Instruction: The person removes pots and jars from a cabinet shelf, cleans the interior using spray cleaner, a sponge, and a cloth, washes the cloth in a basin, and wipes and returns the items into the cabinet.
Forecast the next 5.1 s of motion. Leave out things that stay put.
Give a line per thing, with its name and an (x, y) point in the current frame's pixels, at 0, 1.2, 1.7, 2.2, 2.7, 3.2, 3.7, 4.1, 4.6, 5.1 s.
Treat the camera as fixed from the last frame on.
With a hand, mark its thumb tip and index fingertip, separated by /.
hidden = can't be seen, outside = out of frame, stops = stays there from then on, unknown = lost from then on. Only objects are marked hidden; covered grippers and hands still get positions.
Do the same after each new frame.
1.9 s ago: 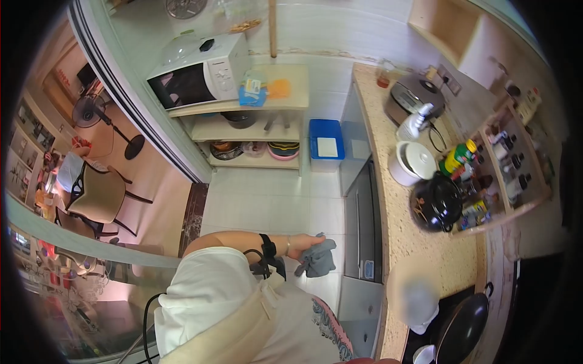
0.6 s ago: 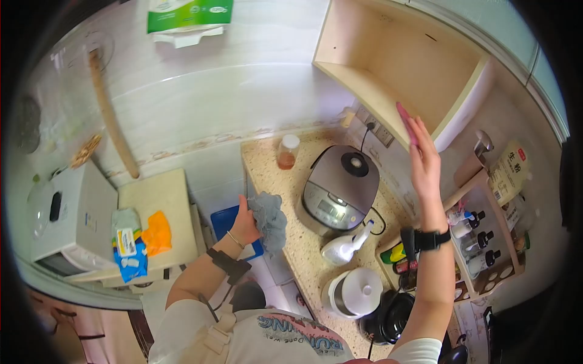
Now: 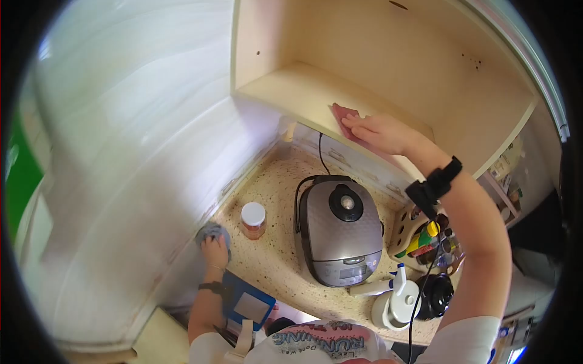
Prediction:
blue-gray cleaning cloth: (212, 236) (222, 237) (221, 235) (221, 236) (223, 241) (221, 241) (222, 242) (219, 242) (218, 242) (218, 237)
maroon scouring pad: (346, 119) (262, 78) (254, 75) (277, 81) (297, 64) (362, 92) (393, 109) (392, 110) (415, 127) (416, 153)
right hand: (362, 136)/(352, 126) (265, 86)/(267, 80) (254, 82)/(260, 83) (289, 88)/(281, 82) (303, 68)/(301, 63) (360, 94)/(360, 92) (389, 111)/(385, 108) (395, 115)/(392, 110) (417, 131)/(426, 136) (432, 169)/(424, 158)

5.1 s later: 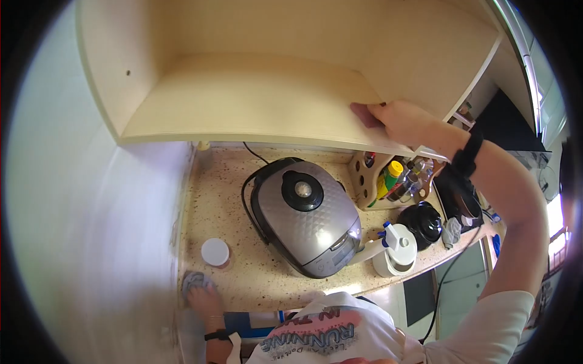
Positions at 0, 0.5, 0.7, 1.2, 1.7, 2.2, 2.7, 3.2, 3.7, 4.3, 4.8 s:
blue-gray cleaning cloth: (196, 285) hidden hidden hidden (223, 306) stops
maroon scouring pad: (366, 114) (387, 124) (387, 124) (395, 128) (403, 129) (408, 129) (376, 96) (296, 62) (205, 59) (366, 85) (313, 80)
left hand: (209, 285)/(200, 287) (254, 282)/(249, 274) (376, 194)/(396, 175) (397, 132)/(390, 123) (399, 139)/(393, 133) (400, 149)/(391, 148) (374, 104)/(370, 96) (294, 74)/(286, 67) (217, 66)/(212, 64) (363, 92)/(361, 91) (319, 95)/(318, 83)
right hand: (391, 126)/(375, 115) (471, 186)/(466, 168) (477, 202)/(476, 185) (480, 210)/(477, 199) (456, 200)/(453, 188) (452, 206)/(449, 194) (442, 209)/(441, 199) (443, 197)/(442, 187) (431, 190)/(429, 179) (446, 208)/(445, 197) (445, 204)/(444, 193)

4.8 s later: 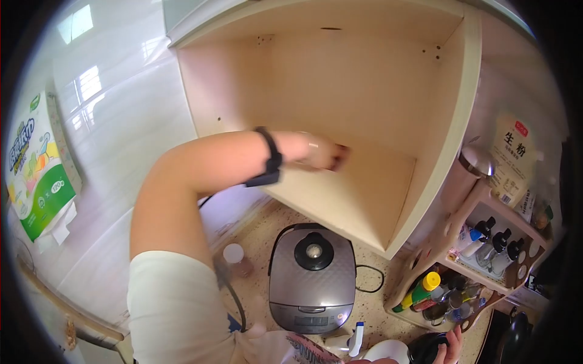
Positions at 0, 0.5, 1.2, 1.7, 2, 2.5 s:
maroon scouring pad: (339, 157) (384, 163) (399, 210) (228, 146) (227, 145) (279, 118)
left hand: (335, 170)/(347, 161) (369, 172)/(373, 168) (383, 226)/(388, 214) (226, 150)/(226, 150) (229, 154)/(227, 153) (274, 123)/(277, 120)
right hand: (444, 344)/(451, 330) (449, 344)/(456, 331) (443, 337)/(448, 326) (436, 317)/(439, 305) (433, 318)/(436, 308) (438, 341)/(444, 332)

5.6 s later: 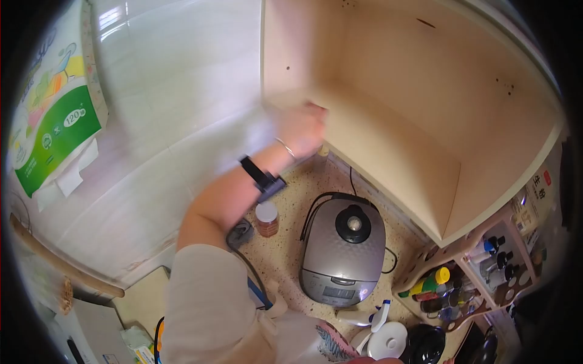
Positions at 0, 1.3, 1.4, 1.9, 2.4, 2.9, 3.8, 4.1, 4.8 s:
blue-gray cleaning cloth: (240, 233) (240, 233) (240, 233) (237, 228) (224, 189) (296, 110) (422, 226) (435, 210) (293, 108)

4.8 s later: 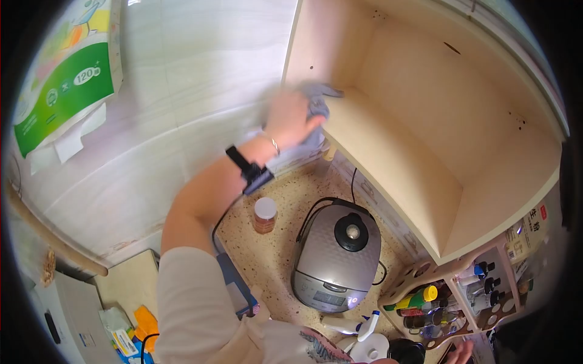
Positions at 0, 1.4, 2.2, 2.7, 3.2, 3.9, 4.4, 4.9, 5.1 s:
blue-gray cleaning cloth: (312, 108) (328, 91) (357, 94) (426, 149) (443, 167) (424, 215) (413, 138) (325, 104) (340, 114)
left hand: (316, 116)/(303, 102) (302, 127)/(304, 105) (315, 125)/(311, 105) (317, 127)/(313, 105) (318, 126)/(314, 105) (318, 127)/(317, 108) (379, 165)/(399, 117) (328, 113)/(324, 103) (349, 116)/(348, 99)
right hand: (461, 347)/(464, 341) (339, 99)/(335, 91) (362, 98)/(372, 105) (430, 155)/(442, 167) (445, 169)/(456, 180) (441, 246)/(440, 236) (453, 144)/(464, 118) (464, 305)/(493, 270) (485, 306)/(506, 285)

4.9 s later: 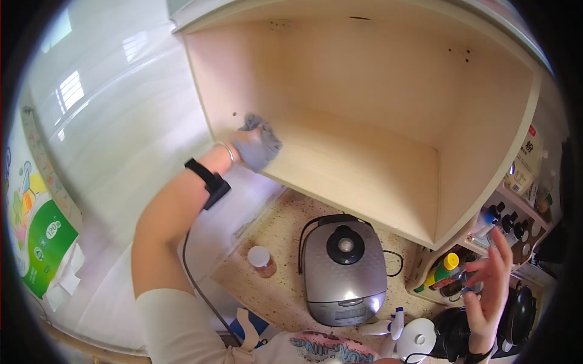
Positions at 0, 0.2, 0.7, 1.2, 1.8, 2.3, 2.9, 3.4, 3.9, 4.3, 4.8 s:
blue-gray cleaning cloth: (260, 144) (278, 145) (345, 142) (415, 171) (240, 175) (256, 176) (279, 127) (410, 169) (403, 224) hidden hidden
left hand: (267, 150)/(260, 141) (287, 143)/(282, 125) (366, 142)/(363, 126) (433, 176)/(436, 160) (256, 162)/(253, 159) (255, 159)/(246, 151) (299, 119)/(290, 110) (424, 171)/(426, 159) (416, 243)/(431, 230) unknown
right hand: (468, 292)/(491, 243) (499, 274)/(518, 240) (502, 271)/(512, 253) (497, 304)/(507, 287) (495, 290)/(504, 273) (497, 309)/(504, 296) (488, 308)/(493, 298) (486, 331)/(490, 324) outside unknown

